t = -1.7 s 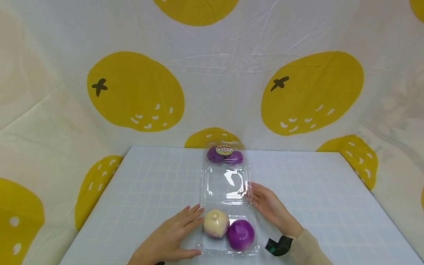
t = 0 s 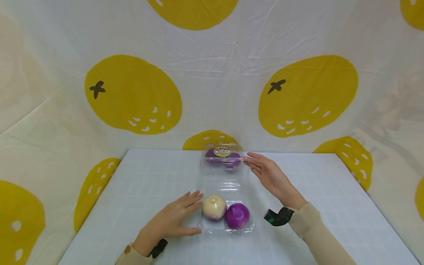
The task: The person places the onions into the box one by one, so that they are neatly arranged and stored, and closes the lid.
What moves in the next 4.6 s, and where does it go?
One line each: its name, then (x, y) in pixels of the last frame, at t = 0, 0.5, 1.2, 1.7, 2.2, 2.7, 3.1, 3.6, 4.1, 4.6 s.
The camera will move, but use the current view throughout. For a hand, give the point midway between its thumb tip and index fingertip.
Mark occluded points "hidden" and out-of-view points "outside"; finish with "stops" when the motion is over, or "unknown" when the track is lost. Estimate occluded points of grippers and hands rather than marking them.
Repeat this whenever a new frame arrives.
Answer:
clear plastic clamshell box with a white and a purple onion: (226, 202) (227, 203) (226, 210) (226, 211) (226, 211) (226, 211) (226, 211) (226, 211) (226, 207) (226, 200)
left hand: (201, 220) (200, 216) (193, 210) (195, 222) (198, 231) (203, 236) (203, 236) (203, 236) (203, 232) (204, 222)
right hand: (251, 157) (253, 171) (257, 193) (258, 207) (255, 224) (251, 234) (251, 234) (251, 235) (251, 232) (249, 222)

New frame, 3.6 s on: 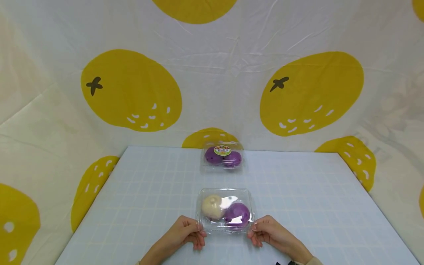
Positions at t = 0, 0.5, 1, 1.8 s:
clear plastic clamshell box with a white and a purple onion: (226, 211) (226, 208) (226, 201) (226, 198)
left hand: (202, 237) (202, 233) (203, 222) (203, 218)
right hand: (252, 237) (251, 233) (249, 223) (249, 218)

